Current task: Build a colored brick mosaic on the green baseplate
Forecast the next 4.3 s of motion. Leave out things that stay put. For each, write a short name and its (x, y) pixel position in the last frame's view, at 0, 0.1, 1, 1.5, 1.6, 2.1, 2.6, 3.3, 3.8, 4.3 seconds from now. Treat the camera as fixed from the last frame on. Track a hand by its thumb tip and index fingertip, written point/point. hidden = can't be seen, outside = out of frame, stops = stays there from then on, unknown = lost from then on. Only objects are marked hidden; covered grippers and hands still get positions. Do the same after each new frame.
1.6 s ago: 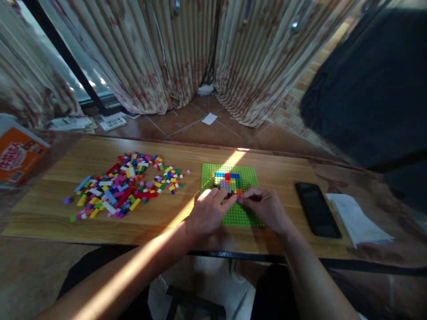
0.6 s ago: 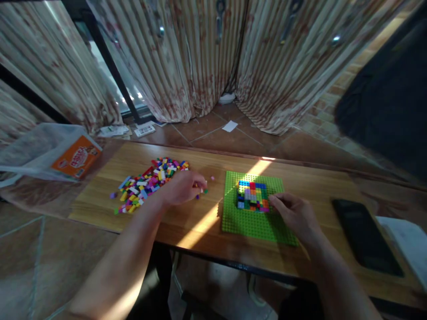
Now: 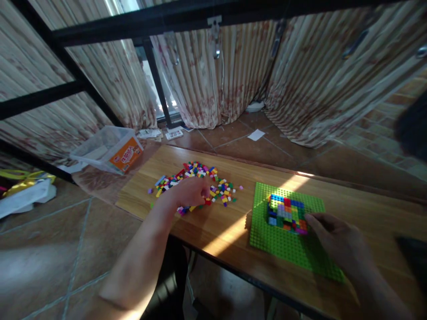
long red brick: hidden hidden (246, 203) (277, 218) (279, 218) (281, 223) stops
left hand: (202, 199)/(206, 201) (202, 201)/(207, 203) (247, 207)/(248, 208) (278, 220)/(285, 218) (279, 220)/(286, 216) (269, 219)/(281, 211) (273, 221)/(284, 215) (273, 222)/(285, 212) (274, 221)/(287, 215) (271, 222)/(287, 210)
right hand: (304, 217)/(305, 222) (304, 217)/(305, 221) (309, 212)/(306, 218) (291, 224)/(282, 215) (288, 224)/(282, 218) (292, 226)/(289, 226) (292, 225)/(293, 225) (295, 221)/(302, 214) stops

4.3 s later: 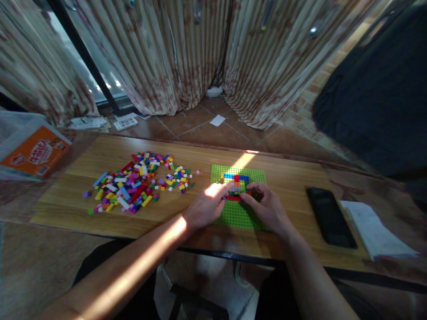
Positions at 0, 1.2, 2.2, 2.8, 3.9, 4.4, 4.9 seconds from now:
long red brick: (234, 198) (247, 192) hidden hidden hidden hidden hidden
light purple brick: hidden hidden hidden hidden (238, 199) (250, 203) (247, 200)
left hand: (223, 200)/(235, 186) (232, 210)/(234, 207) (231, 215)/(230, 215) (163, 182)/(162, 182) (241, 201)/(240, 203) (237, 200)/(238, 199) (232, 197)/(235, 196)
right hand: (242, 194)/(247, 190) (251, 184)/(254, 170) (247, 178)/(246, 173) (246, 178)/(242, 176) (237, 206)/(233, 198) (251, 207)/(248, 203) (249, 207)/(248, 208)

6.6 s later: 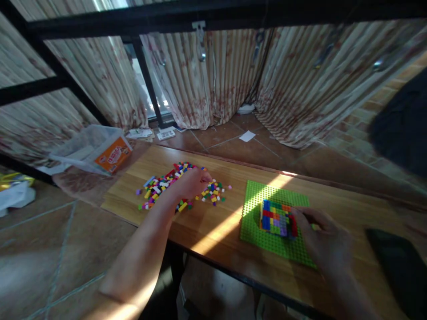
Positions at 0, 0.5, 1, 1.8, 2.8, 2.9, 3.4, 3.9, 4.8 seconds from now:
left hand: (207, 184)/(211, 186) (185, 189)/(192, 189) (181, 194)/(182, 192) (186, 192)/(185, 193) (193, 189)/(195, 191) (195, 189)/(196, 190) (202, 190)/(203, 187) (203, 192)/(207, 190) (278, 211)/(276, 216)
right hand: (294, 211)/(293, 212) (284, 213)/(283, 212) (279, 214)/(279, 213) (308, 202)/(304, 204) (296, 206)/(294, 207) (294, 205)/(293, 207) (290, 206)/(288, 208) (288, 207)/(286, 208) (268, 219)/(269, 207)

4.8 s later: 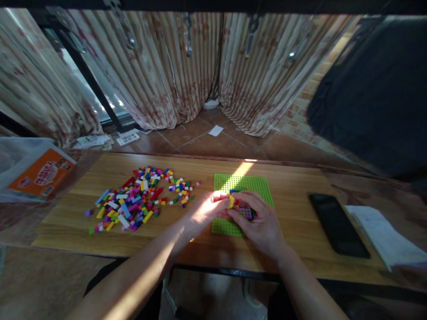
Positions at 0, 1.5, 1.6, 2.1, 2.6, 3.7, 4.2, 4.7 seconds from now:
yellow brick: (232, 202) (253, 211) stops
left hand: (236, 200)/(237, 205) (231, 208)/(233, 209) (232, 208)/(233, 210) (231, 211)/(234, 211) (230, 209)/(232, 201) (157, 191)/(160, 191) (113, 199)/(123, 196) (124, 202)/(124, 203)
right hand: (231, 210)/(230, 198) (253, 218)/(251, 207) (253, 217)/(251, 208) (252, 218)/(249, 208) (262, 200)/(257, 195) (257, 198)/(256, 194) unknown

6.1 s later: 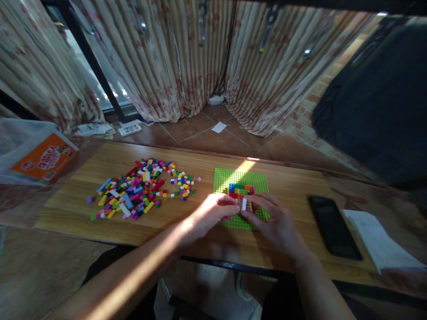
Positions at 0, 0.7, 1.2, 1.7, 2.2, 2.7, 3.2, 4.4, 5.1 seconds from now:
white brick: (244, 204) (254, 206) stops
left hand: (241, 210)/(239, 211) (236, 206)/(234, 209) (235, 206)/(235, 208) (235, 207)/(235, 209) (235, 206)/(236, 208) (235, 207)/(235, 208) (214, 197)/(216, 200) (238, 202)/(232, 211) (231, 198)/(230, 201)
right hand: (246, 212)/(245, 199) (256, 212)/(252, 201) (255, 213)/(253, 201) (255, 214)/(253, 199) (256, 197)/(255, 190) (252, 199)/(251, 190) (253, 200)/(251, 189) (237, 210)/(230, 202) (267, 206)/(263, 205)

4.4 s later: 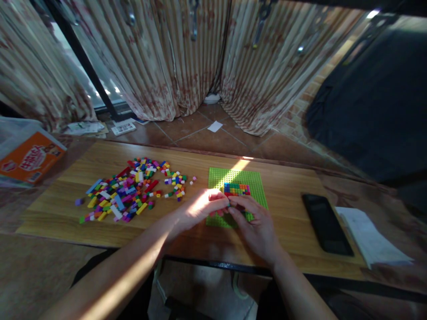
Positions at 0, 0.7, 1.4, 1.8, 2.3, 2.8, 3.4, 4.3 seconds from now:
left hand: (233, 201)/(227, 210) (227, 198)/(225, 201) (226, 203)/(226, 205) (225, 203)/(225, 205) (225, 204)/(225, 206) (225, 204)/(225, 206) (225, 204)/(226, 206) (226, 207)/(230, 184)
right hand: (232, 210)/(226, 202) (262, 205)/(259, 204) (255, 212)/(252, 213) (251, 211)/(250, 212) (253, 208)/(253, 210) (253, 209)/(253, 209) (252, 209)/(253, 209) (253, 212)/(253, 195)

